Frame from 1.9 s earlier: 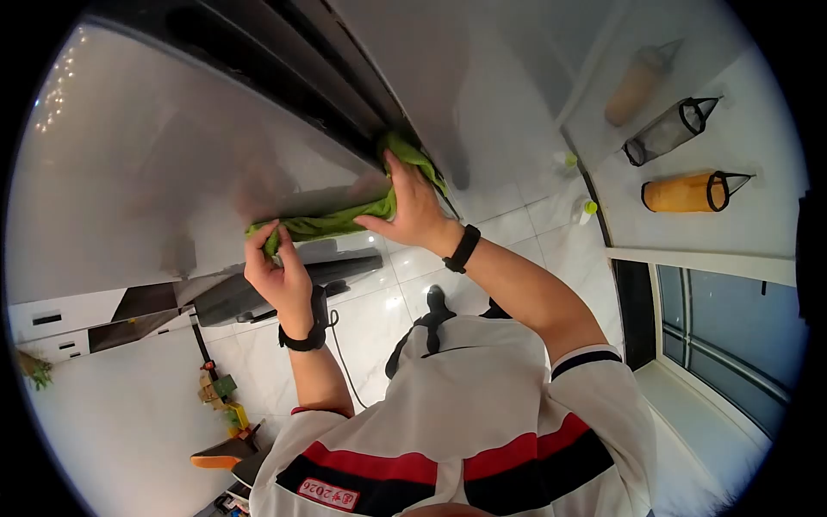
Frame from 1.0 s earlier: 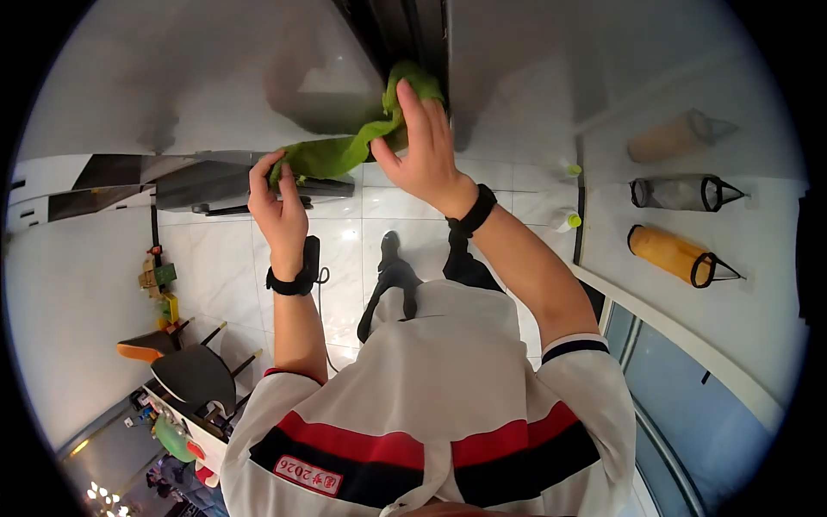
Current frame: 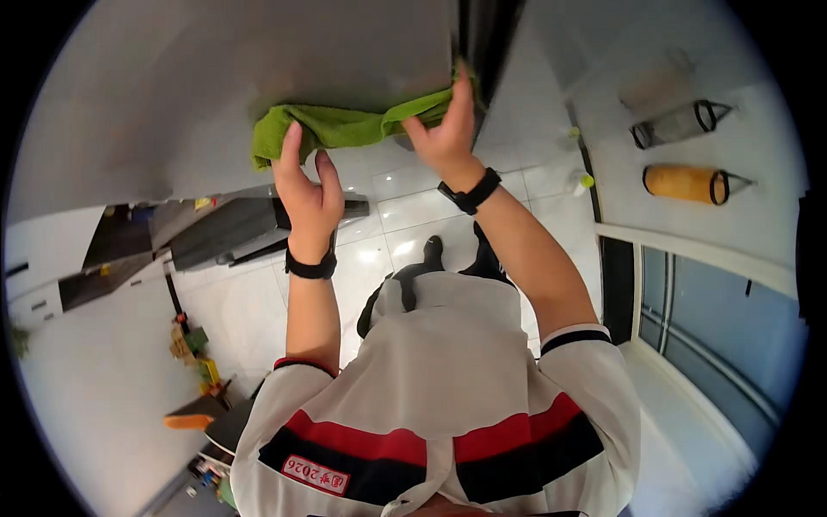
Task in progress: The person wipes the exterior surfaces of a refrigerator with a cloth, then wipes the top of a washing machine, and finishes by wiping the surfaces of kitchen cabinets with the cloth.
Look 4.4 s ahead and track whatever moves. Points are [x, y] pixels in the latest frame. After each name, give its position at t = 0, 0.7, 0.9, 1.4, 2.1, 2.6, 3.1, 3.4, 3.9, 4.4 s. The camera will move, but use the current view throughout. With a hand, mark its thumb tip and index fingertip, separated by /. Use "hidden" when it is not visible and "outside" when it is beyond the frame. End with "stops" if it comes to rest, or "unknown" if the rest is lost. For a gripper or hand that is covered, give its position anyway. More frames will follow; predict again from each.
green cleaning cloth: [359, 127] [384, 154] [397, 171] [389, 175] [407, 148] [403, 180] [341, 183] [271, 172] [325, 211] [331, 201]
left hand: [318, 155]/[291, 124] [312, 177]/[314, 150] [294, 182]/[292, 170] [303, 217]/[297, 205] [403, 167]/[400, 132] [345, 201]/[352, 178] [279, 225]/[275, 216] [246, 229]/[248, 225] [260, 235]/[265, 230] [261, 266]/[267, 263]
right hand: [398, 115]/[454, 63] [466, 158]/[475, 134] [492, 134]/[500, 122] [452, 148]/[470, 123] [446, 173]/[462, 142] [472, 185]/[477, 180] [394, 156]/[406, 144] [254, 143]/[238, 123] [354, 184]/[329, 165] [386, 132]/[419, 124]

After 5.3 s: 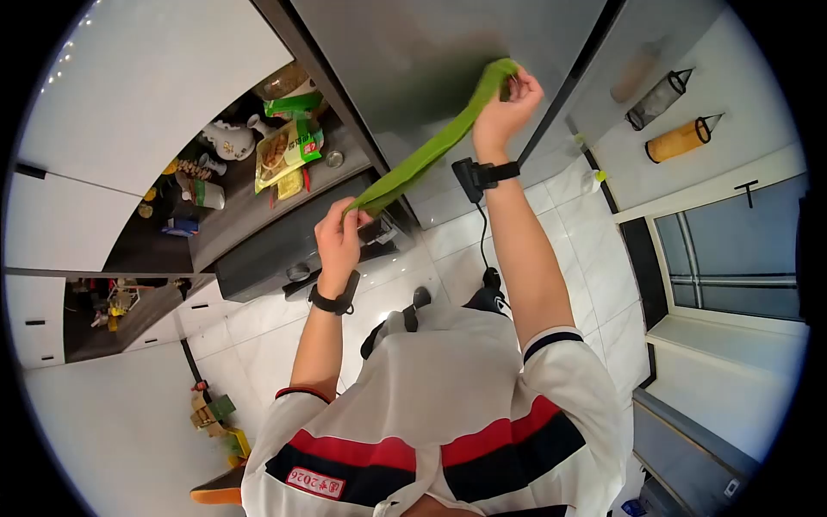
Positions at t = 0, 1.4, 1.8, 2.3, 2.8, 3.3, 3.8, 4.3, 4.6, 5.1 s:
green cleaning cloth: [438, 145] [432, 144] [436, 137] [413, 153] [360, 165] [351, 175] [401, 115] [420, 16] [427, 5] [392, 3]
left hand: [352, 208]/[358, 202] [335, 119]/[336, 111] [333, 113]/[334, 106] [305, 134]/[306, 125] [259, 177]/[262, 168] [266, 186]/[266, 178] [303, 156]/[301, 137] [333, 67]/[271, 42] [353, 45]/[291, 22] [369, 85]/[321, 66]
right hand: [493, 71]/[514, 73] [497, 152]/[499, 141] [516, 149]/[516, 136] [491, 176]/[500, 150] [466, 137]/[471, 134] [449, 134]/[447, 128] [510, 65]/[519, 49] outside outside [401, 3]/outside

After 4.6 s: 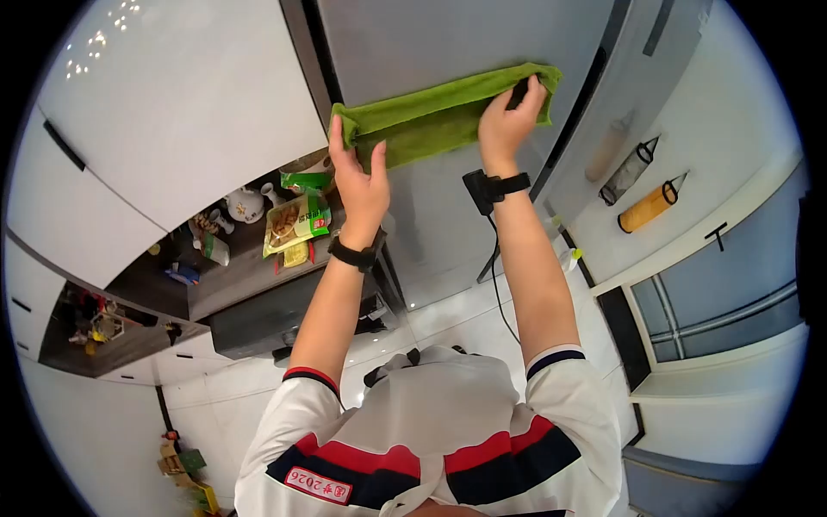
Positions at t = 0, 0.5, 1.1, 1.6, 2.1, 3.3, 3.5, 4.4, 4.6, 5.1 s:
green cleaning cloth: [439, 116] [412, 109] [504, 113] [516, 125] [459, 68] [485, 163] [443, 162] [465, 197] [448, 227] [386, 166]
left hand: [381, 144]/[337, 115] [386, 176]/[349, 154] [455, 177]/[429, 137] [479, 166]/[460, 121] [405, 153]/[365, 117] [440, 224]/[421, 189] [393, 238]/[367, 210] [414, 249]/[401, 222] [406, 260]/[395, 236] [346, 212]/[312, 180]
right hand: [506, 88]/[528, 72] [419, 111]/[434, 71] [524, 90]/[558, 69] [545, 98]/[579, 90] [486, 38]/[521, 6] [490, 137]/[542, 123] [443, 144]/[487, 121] [479, 184]/[509, 169] [458, 216]/[487, 205] [386, 157]/[410, 121]

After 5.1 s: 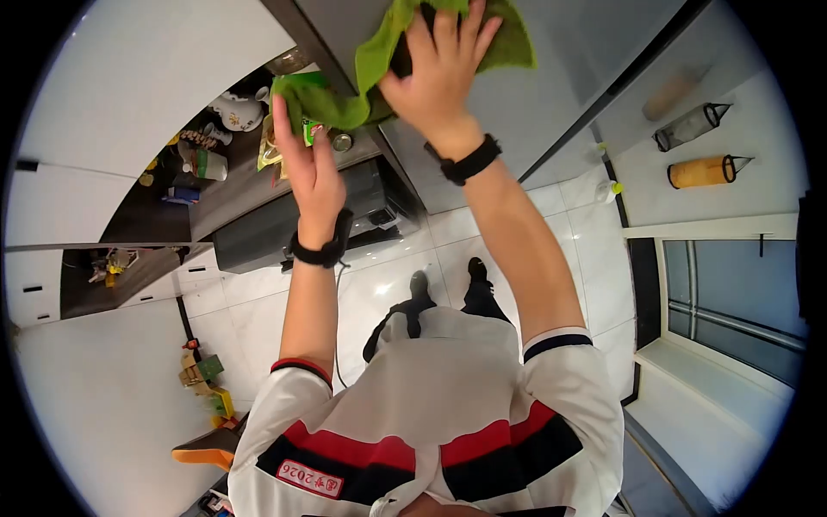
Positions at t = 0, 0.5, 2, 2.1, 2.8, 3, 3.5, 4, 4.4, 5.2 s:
green cleaning cloth: [377, 67] [400, 41] [458, 159] [458, 158] [456, 66] [501, 65] [547, 90] [514, 140] [469, 153] [467, 107]
left hand: [323, 130]/[272, 95] [388, 79]/[306, 41] [419, 178]/[397, 152] [417, 176]/[394, 150] [408, 112]/[340, 82] [448, 104]/[390, 61] [480, 105]/[480, 82] [471, 140]/[478, 130] [424, 152]/[426, 146] [375, 128]/[369, 120]
right hand: [377, 54]/[413, 5] outside [470, 151]/[502, 139] [471, 155]/[501, 143] [454, 60]/[487, 29] [508, 42]/[547, 16] [587, 76]/[600, 71] [533, 137]/[556, 131] [491, 151]/[510, 152] [463, 109]/[501, 97]

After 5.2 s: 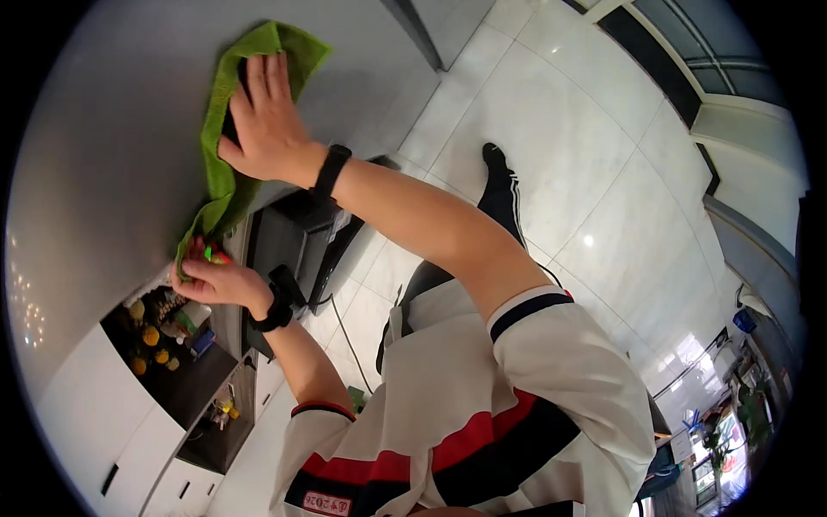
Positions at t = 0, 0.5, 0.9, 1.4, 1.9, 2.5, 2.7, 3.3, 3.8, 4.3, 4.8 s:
green cleaning cloth: [220, 136] [292, 74] [308, 60] outside hidden hidden hidden hidden hidden hidden hidden
left hand: [183, 262]/[178, 256] [207, 159]/[207, 153] [204, 139]/[203, 132] [137, 72]/[126, 67] unknown
right hand: [217, 144]/[232, 84] [300, 67]/[315, 42] [332, 42]/outside unknown

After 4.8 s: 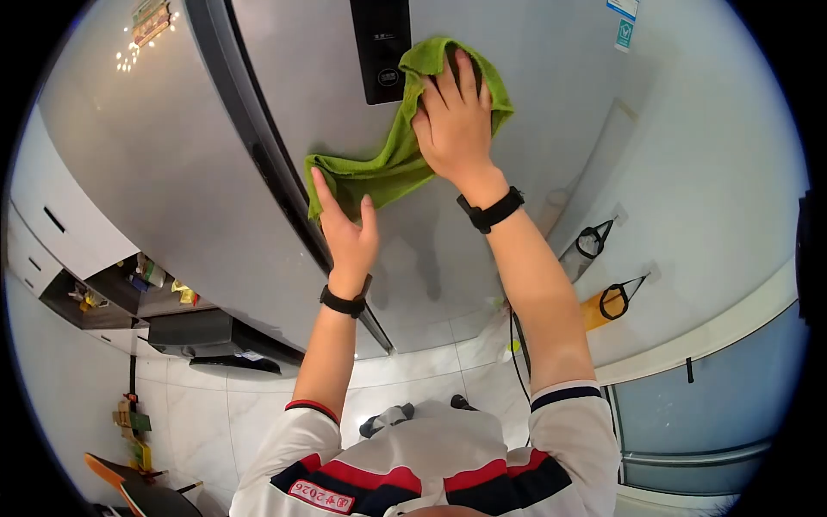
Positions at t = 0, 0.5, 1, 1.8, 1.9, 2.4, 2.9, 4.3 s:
green cleaning cloth: [403, 145] [507, 156] [524, 195] [370, 180] [367, 180] [349, 160] [367, 191] [515, 180]
left hand: [368, 199]/[316, 167] [466, 203]/[441, 155] [498, 220]/[492, 175] [349, 212]/[305, 173] [352, 214]/[307, 174] [346, 213]/[296, 187] [354, 242]/[324, 227] [479, 227]/[458, 184]
right hand: [415, 111]/[420, 78] [533, 116]/[561, 91] [554, 169]/[575, 158] [387, 143]/[411, 108] [383, 145]/[405, 107] [354, 176]/[345, 149] [356, 219]/[352, 204] [555, 151]/[589, 136]

